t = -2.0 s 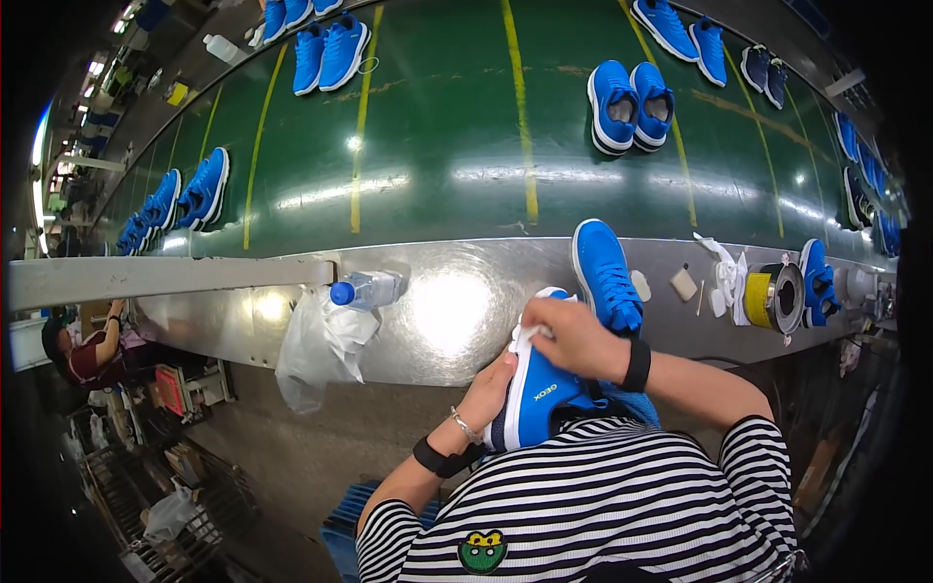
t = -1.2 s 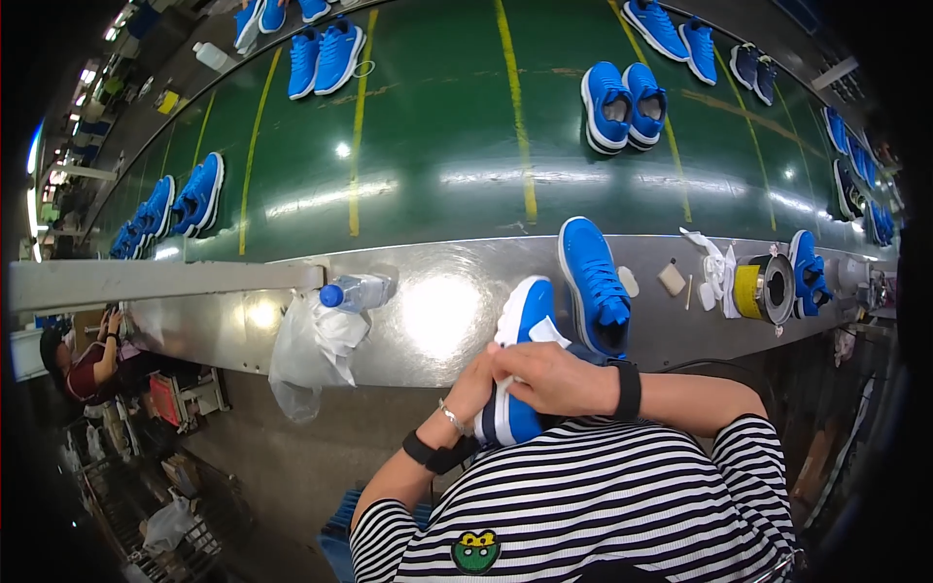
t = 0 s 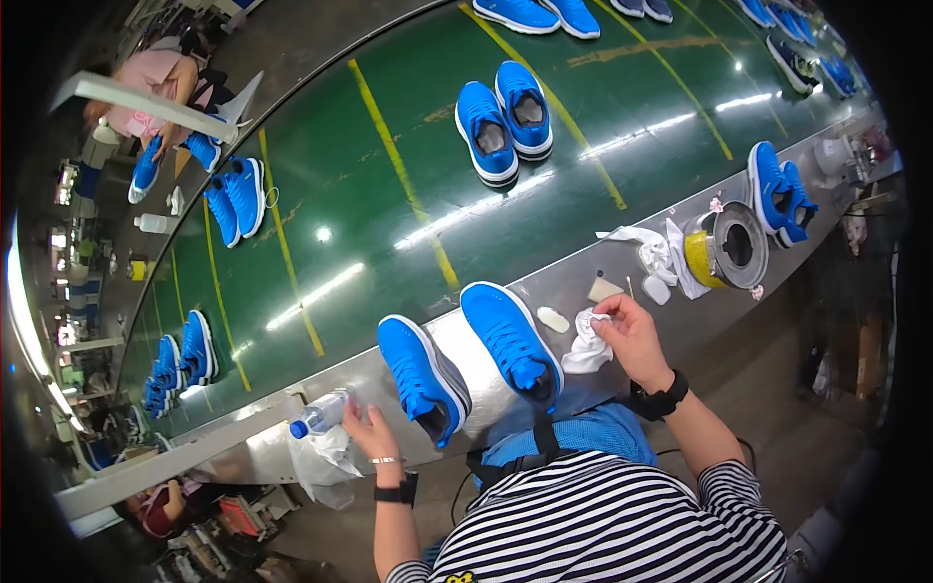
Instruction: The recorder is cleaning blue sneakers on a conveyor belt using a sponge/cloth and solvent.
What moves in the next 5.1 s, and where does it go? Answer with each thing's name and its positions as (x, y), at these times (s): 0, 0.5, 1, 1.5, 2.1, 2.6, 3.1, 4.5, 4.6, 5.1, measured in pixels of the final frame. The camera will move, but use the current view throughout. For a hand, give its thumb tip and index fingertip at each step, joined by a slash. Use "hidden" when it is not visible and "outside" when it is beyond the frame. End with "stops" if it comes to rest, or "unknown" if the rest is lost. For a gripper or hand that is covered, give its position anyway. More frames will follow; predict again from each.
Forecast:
blue sneaker: (512, 343) (500, 352) (495, 354) stops
white cleaning cloth: (588, 343) (523, 325) (499, 312) (508, 314) (514, 319) (519, 323) (514, 311) (550, 336) (550, 332) (681, 301)
left hand: (377, 401)/(358, 394) (504, 371)/(457, 345) (507, 375)/(462, 343) (508, 376)/(463, 342) (511, 377)/(463, 345) (512, 380)/(464, 349) (514, 378)/(467, 348) (511, 366)/(461, 342) (511, 366)/(461, 341) (502, 367)/(442, 333)
right hand: (594, 323)/(595, 313) (532, 335)/(529, 328) (497, 309)/(497, 307) (508, 320)/(502, 313) unknown

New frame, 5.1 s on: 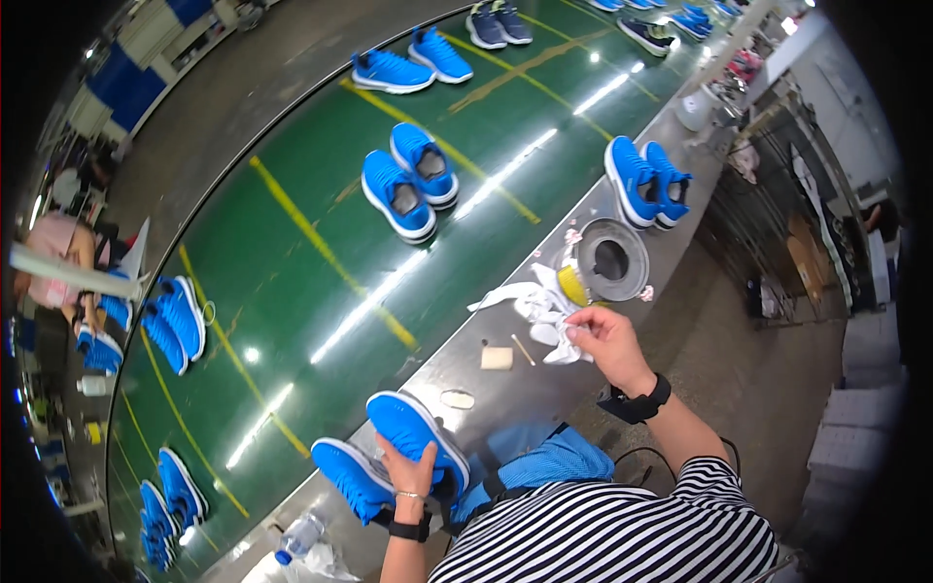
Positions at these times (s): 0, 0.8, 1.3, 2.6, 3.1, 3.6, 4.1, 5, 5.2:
white cleaning cloth: (567, 341) (596, 264) (606, 281) (435, 404) (438, 401) (437, 402) (437, 405) (439, 405) (433, 396)
right hand: (568, 337)/(563, 329) (605, 260)/(602, 260) (597, 269)/(597, 260) (426, 403)/(428, 399) stops

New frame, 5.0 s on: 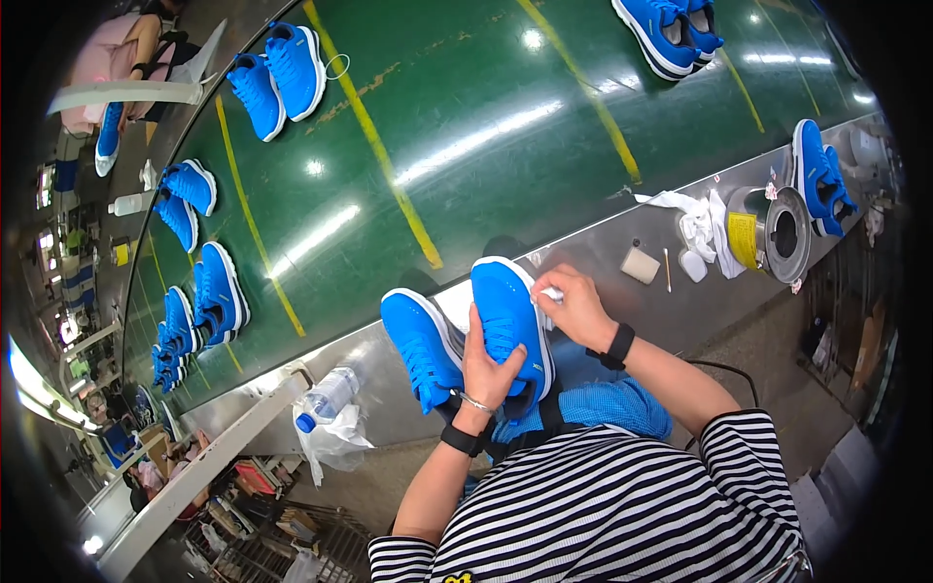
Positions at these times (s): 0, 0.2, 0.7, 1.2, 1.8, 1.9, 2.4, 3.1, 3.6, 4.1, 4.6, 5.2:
blue sneaker: (421, 348) (421, 348) (421, 348) (421, 348) (421, 348) (421, 348) (421, 348) (429, 333) (416, 369) stops
blue sneaker: (510, 328) (513, 326) (513, 324) (509, 329) (493, 323) (494, 330) (494, 331) (490, 326) (471, 360) stops
white cleaning cloth: (548, 297) (544, 283) (543, 284) (611, 285) (611, 285) (611, 285) (611, 285) (611, 285) (611, 285) (591, 325) (504, 435) (547, 479)
blue sneaker: (653, 32) (653, 32) (653, 32) (700, 8) (675, 43) (675, 64) (699, 300) (670, 437) (721, 399) (717, 409) (604, 288) (616, 294)
blue sneaker: (697, 26) (697, 26) (697, 26) outside (716, 28) (717, 39) (754, 247) (716, 446) (762, 417) (767, 417) (651, 250) (665, 253)
left hand: (515, 348)/(469, 305) (517, 347)/(470, 304) (521, 345)/(472, 304) (515, 348)/(467, 316) (507, 344)/(444, 316) (506, 345)/(443, 320) (500, 342)/(442, 324) (497, 394)/(493, 361) (560, 396)/(552, 372) (564, 312)/(558, 312) (483, 416)/(478, 414) (518, 447)/(516, 440)
right hand: (538, 293)/(538, 291) (537, 286)/(537, 283) (541, 281)/(542, 278) (691, 94)/(693, 71) (701, 95)/(702, 61) (705, 132)/(704, 92) (716, 360)/(720, 323) (650, 466)/(671, 445) (679, 437)/(699, 423) (684, 462)/(704, 440) (647, 347)/(643, 334) (537, 464)/(534, 447)

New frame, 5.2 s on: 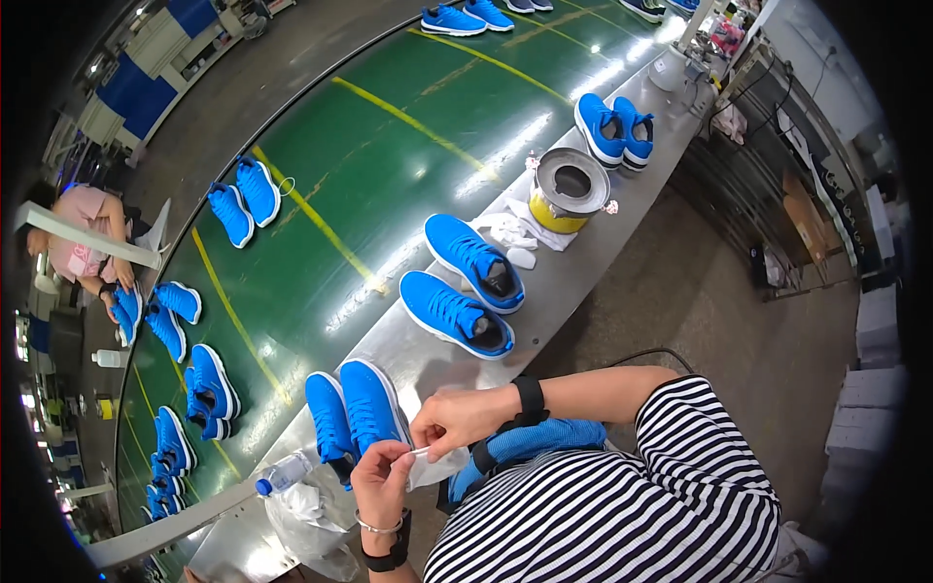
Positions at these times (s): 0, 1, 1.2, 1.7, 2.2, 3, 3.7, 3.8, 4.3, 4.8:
white cleaning cloth: (434, 462) (374, 443) (347, 438) (333, 424) (305, 451) (286, 440) (428, 387) (428, 385) (402, 382) (400, 385)
clear plastic bottle with blue cap: (284, 474) (284, 474) (284, 474) (284, 474) (264, 446) (226, 457) (279, 474) (279, 475) (277, 455) (277, 455)
left hand: (412, 454)/(408, 448) (366, 436)/(365, 429) (345, 437)/(347, 431) (315, 476)/(285, 492) (292, 442)/(258, 425) (256, 455)/(252, 427) (282, 477)/(263, 478) (293, 488)/(279, 490) (384, 401)/(342, 377) unknown
right hand: (431, 460)/(424, 448) (370, 434)/(362, 427) (354, 442)/(344, 435) (328, 401)/(324, 400) (283, 433)/(284, 430) (275, 433)/(280, 434) (418, 386)/(420, 386) (415, 382)/(417, 382) (395, 384)/(395, 383) (395, 389)/(397, 388)

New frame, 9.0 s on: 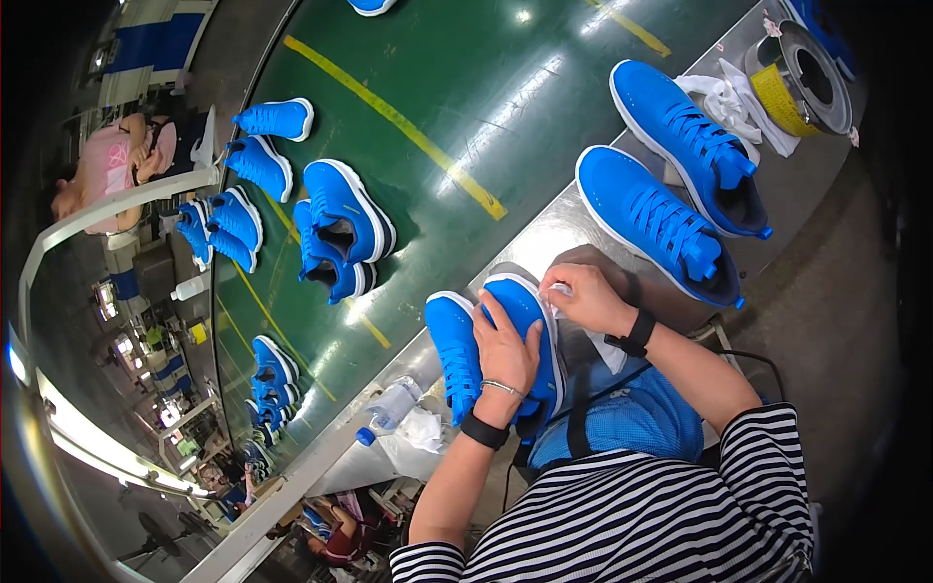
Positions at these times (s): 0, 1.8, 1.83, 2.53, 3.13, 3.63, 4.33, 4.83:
blue sneaker: (453, 350) (453, 350) (466, 352) (381, 258) (463, 25) stops
blue sneaker: (525, 338) (525, 351) (523, 349) (459, 222) outside stops
white cleaning cloth: (558, 293) (585, 267) (584, 269) (602, 317) (594, 302) stops
blue sneaker: (324, 252) (324, 252) (324, 252) (324, 252) (307, 206) (355, 311) (450, 376) (457, 388)
blue sneaker: (348, 211) (348, 211) (348, 211) (348, 211) (341, 156) (396, 280) (469, 377) (498, 369)
left hand: (534, 324)/(480, 292) (498, 436)/(488, 412) (506, 438)/(497, 413) (505, 306)/(475, 281) (440, 203)/(406, 173) (460, 339)/(432, 323) (482, 385)/(470, 363) (486, 386)/(483, 363)
right hand: (546, 294)/(545, 291) (583, 316)/(569, 285) (579, 330)/(568, 299) (604, 361)/(603, 329) (676, 330)/(672, 297) (582, 381)/(581, 363) (532, 352)/(520, 305) (559, 337)/(547, 323)

